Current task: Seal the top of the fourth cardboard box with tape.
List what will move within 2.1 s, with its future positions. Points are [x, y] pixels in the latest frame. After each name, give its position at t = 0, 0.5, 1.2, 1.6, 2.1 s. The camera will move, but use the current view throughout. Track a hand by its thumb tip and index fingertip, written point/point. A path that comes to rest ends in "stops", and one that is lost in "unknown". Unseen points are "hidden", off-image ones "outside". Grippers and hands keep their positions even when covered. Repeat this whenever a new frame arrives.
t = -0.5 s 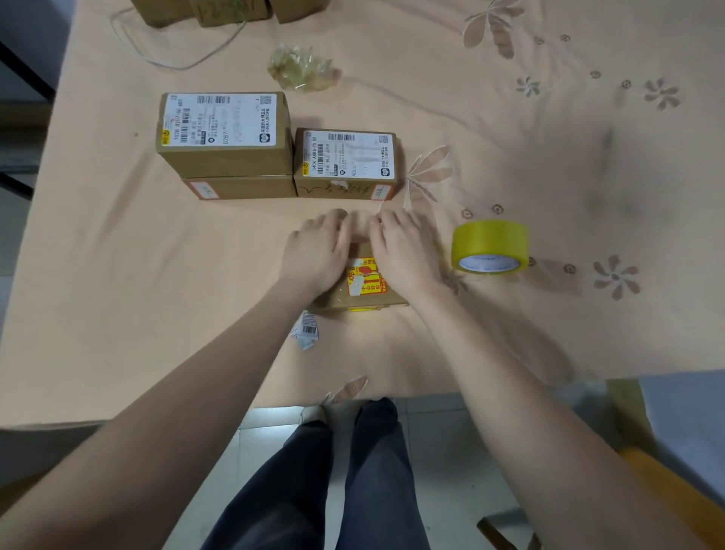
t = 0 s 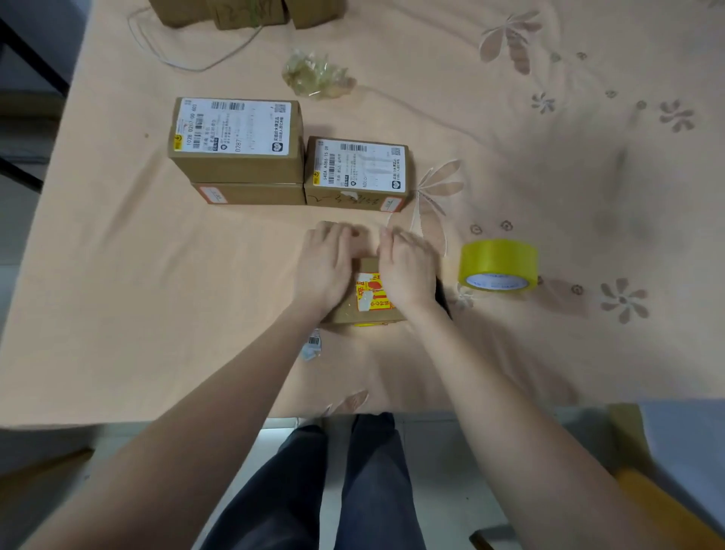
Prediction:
cardboard box with yellow fragile stickers: [368, 291] [370, 279] [489, 99] [434, 116] [370, 135]
left hand: [341, 231]/[351, 233] [321, 252]/[336, 273] [477, 160]/outside [391, 171]/[394, 17] [362, 164]/[353, 76]
right hand: [388, 227]/[384, 247] [422, 249]/[419, 260] [592, 23]/[622, 12] [507, 57]/[515, 27] [400, 170]/[413, 91]

